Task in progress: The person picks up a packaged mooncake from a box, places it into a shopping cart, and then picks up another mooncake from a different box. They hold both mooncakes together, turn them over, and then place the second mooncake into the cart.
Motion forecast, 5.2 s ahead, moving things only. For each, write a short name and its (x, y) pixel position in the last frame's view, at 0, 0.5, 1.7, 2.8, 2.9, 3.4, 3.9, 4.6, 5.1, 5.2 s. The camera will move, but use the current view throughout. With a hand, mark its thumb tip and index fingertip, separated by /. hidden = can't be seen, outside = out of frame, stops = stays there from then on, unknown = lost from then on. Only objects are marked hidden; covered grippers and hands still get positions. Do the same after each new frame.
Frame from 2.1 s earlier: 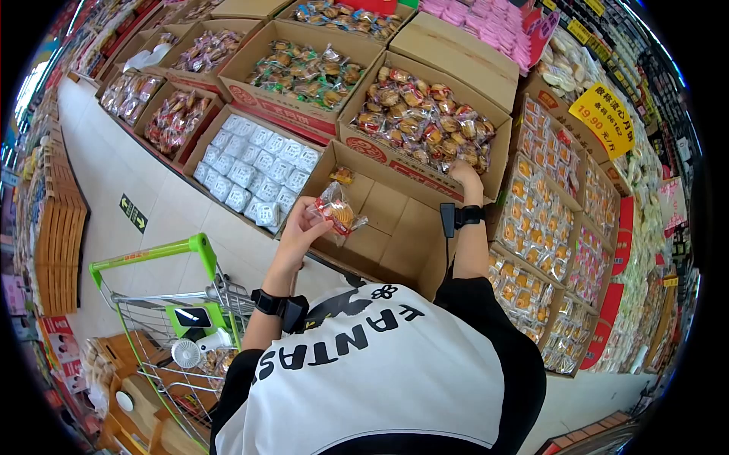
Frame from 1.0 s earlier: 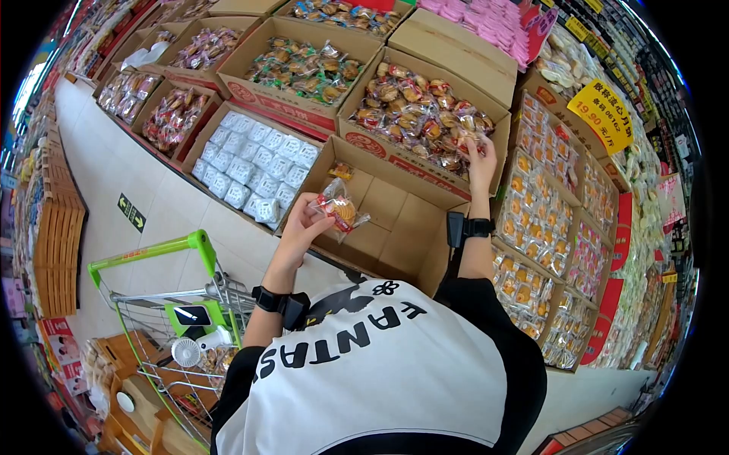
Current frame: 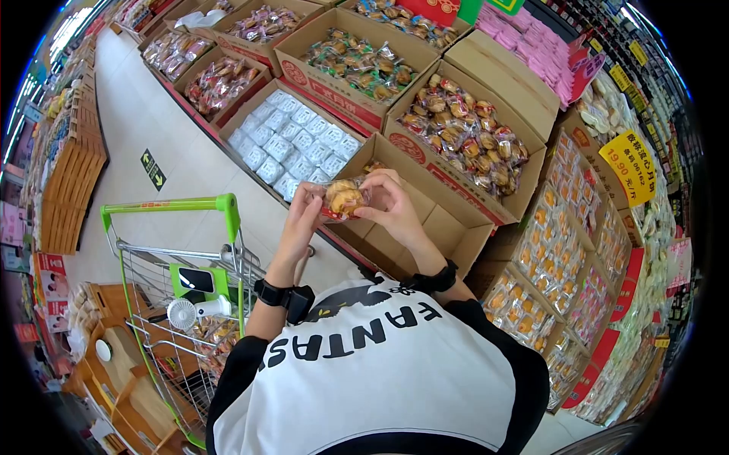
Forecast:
red-trimmed wrapped mooncake: (333, 202) (329, 213) (224, 345) (237, 400) (237, 400) hidden hidden hidden hidden hidden
red-trimmed wrapped mooncake: (346, 198) (338, 228) (228, 339) (233, 396) (232, 397) hidden hidden hidden hidden hidden
left hand: (322, 197)/(321, 191) (334, 243)/(318, 207) (229, 352)/(212, 336) (230, 405)/(226, 399) (229, 407)/(225, 400) (211, 418)/(207, 415) (216, 393)/(217, 387) (220, 361)/(219, 362) (245, 335)/(239, 338) (251, 329)/(245, 331)
right hand: (356, 208)/(365, 184) (348, 237)/(354, 211) (227, 341)/(214, 317) (234, 398)/(224, 384) (233, 399)/(222, 385) (222, 398)/(210, 391) (237, 379)/(235, 377) (255, 354)/(257, 349) (285, 329)/(291, 324) (295, 326)/(302, 321)

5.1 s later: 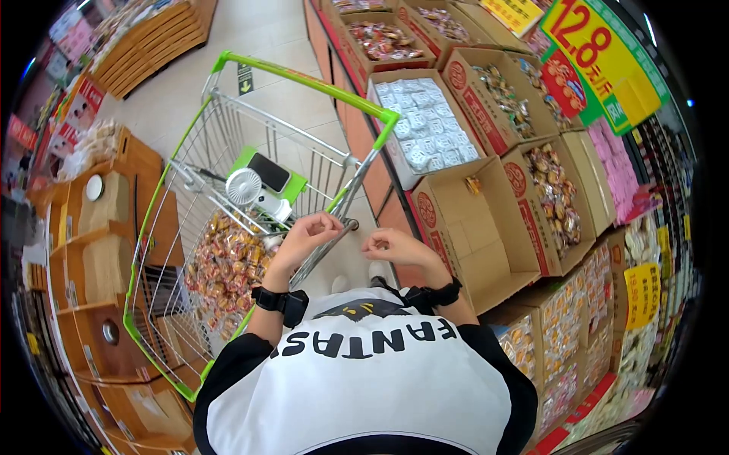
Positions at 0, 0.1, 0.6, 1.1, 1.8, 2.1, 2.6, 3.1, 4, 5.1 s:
red-trimmed wrapped mooncake: hidden hidden hidden hidden hidden hidden hidden (536, 216) (551, 197) (502, 185)
left hand: (336, 233)/(328, 232) (348, 231)/(341, 229) (408, 230)/(404, 229) (458, 212)/(458, 221) (480, 168)/(481, 193) (489, 176)/(489, 191) (494, 180)/(495, 191) (495, 183)/(495, 193) (500, 187)/(504, 193) (501, 179)/(501, 174)
right hand: (370, 253)/(381, 251) (384, 254)/(394, 252) (451, 268)/(454, 269) (528, 267)/(528, 265) (586, 236)/(574, 239) (577, 233)/(571, 235) (556, 221)/(555, 219) (542, 226)/(540, 223) (560, 209)/(560, 208) (523, 193)/(520, 188)

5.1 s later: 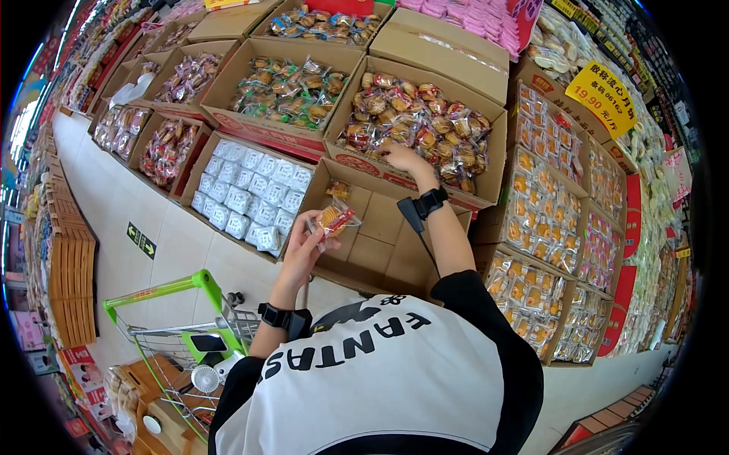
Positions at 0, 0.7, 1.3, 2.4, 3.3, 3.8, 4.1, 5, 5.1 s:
red-trimmed wrapped mooncake: (333, 220) (333, 225) (333, 226) (327, 230) (326, 233) (326, 235) (321, 237) (269, 263) (265, 268)
red-trimmed wrapped mooncake: hidden hidden hidden (383, 138) (383, 139) (385, 139) (391, 133) (320, 254) (313, 264)
left hand: (320, 226)/(321, 210) (320, 232)/(321, 216) (320, 234)/(322, 219) (314, 239)/(314, 223) (314, 243)/(312, 226) (314, 244)/(314, 228) (309, 245)/(308, 229) (265, 279)/(251, 255) (261, 285)/(246, 262)
right hand: (383, 154)/(378, 149) (381, 156)/(379, 149) (385, 156)/(383, 148) (393, 150)/(381, 132) (377, 140)/(390, 131) (383, 131)/(393, 131) (386, 128)/(394, 128) (322, 263)/(327, 239) (314, 276)/(316, 248)

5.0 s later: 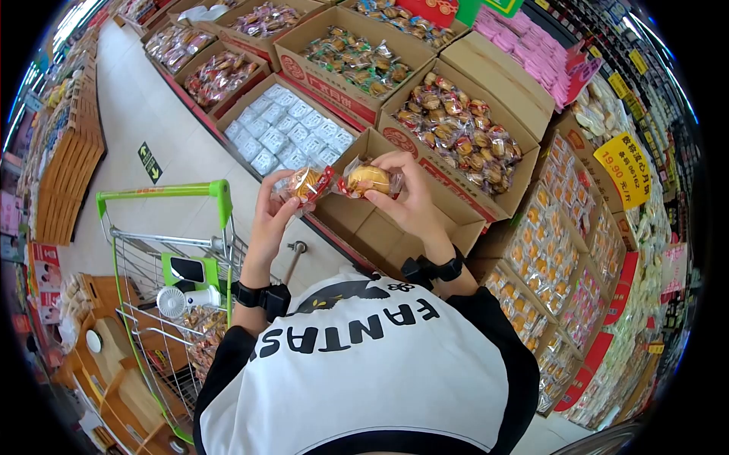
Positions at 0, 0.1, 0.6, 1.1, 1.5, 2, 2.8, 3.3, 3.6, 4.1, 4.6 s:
red-trimmed wrapped mooncake: (305, 184) (300, 188) (268, 237) (212, 304) (195, 348) (189, 380) (229, 400) hidden hidden hidden hidden
red-trimmed wrapped mooncake: (369, 180) (359, 187) (298, 248) (232, 319) (212, 356) (200, 388) (223, 394) hidden hidden hidden hidden
left hand: (298, 195)/(293, 170) (292, 199)/(286, 173) (264, 251)/(252, 220) (217, 322)/(199, 302) (208, 366)/(184, 350) (214, 393)/(179, 379) (221, 402)/(228, 399) (203, 412)/(200, 407) (216, 401)/(215, 394) (205, 378)/(206, 371) (222, 346)/(217, 351)
right hand: (366, 190)/(381, 167) (356, 198)/(368, 172) (301, 261)/(298, 228) (240, 325)/(224, 303) (220, 357)/(204, 339) (208, 385)/(191, 373) (218, 394)/(211, 381) (197, 389)/(187, 380) (218, 377)/(213, 373) (227, 369)/(224, 367) (243, 328)/(245, 322)

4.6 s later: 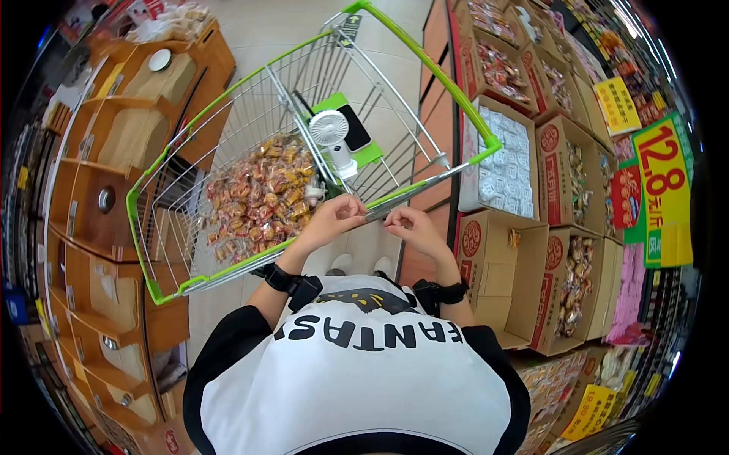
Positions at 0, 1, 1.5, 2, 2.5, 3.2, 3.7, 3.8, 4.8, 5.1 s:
left hand: (362, 217)/(350, 214) (468, 246)/(464, 240) (485, 242)/(484, 238) (501, 230)/(500, 230) (522, 227)/(522, 226) (521, 218)/(520, 219) (517, 216)/(516, 218) (518, 217)/(517, 219) (520, 221)/(518, 225) (521, 221)/(519, 225)
right hand: (390, 227)/(401, 226) (492, 280)/(497, 290) (548, 314)/(544, 318) unknown

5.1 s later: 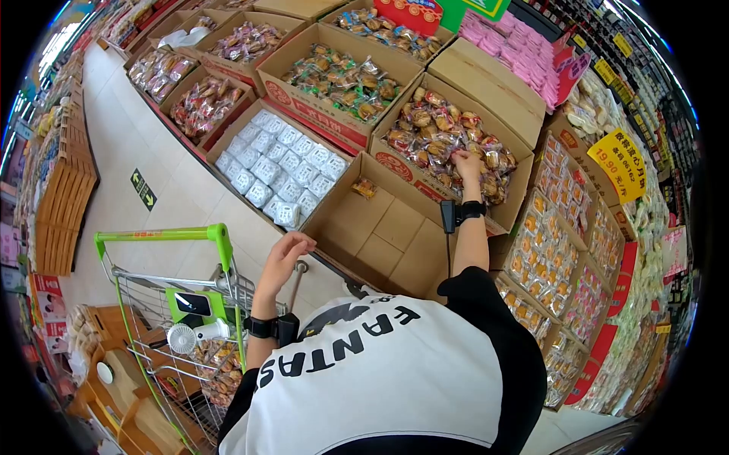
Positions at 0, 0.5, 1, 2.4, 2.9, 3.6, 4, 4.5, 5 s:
red-trimmed wrapped mooncake: (459, 159) (456, 162) (369, 222) (359, 231) (356, 229) (346, 227) (337, 224) (332, 229) (335, 236)
red-trimmed wrapped mooncake: hidden hidden hidden hidden (457, 142) (462, 139) (425, 150) (389, 179) (367, 231)
left hand: (304, 240)/(311, 240) (304, 236)/(310, 236) (344, 216)/(344, 192) (354, 233)/(353, 226) (352, 232)/(351, 225) (342, 229)/(342, 222) (330, 225)/(332, 216) (326, 228)/(326, 221) (333, 240)/(333, 230)
right hand: (452, 151)/(456, 151) (456, 151)/(455, 151) (370, 199)/(372, 188) (442, 154)/(443, 149) (453, 139)/(454, 140) (472, 128)/(466, 131) (431, 144)/(427, 125) (390, 172)/(384, 150) (361, 224)/(343, 207)

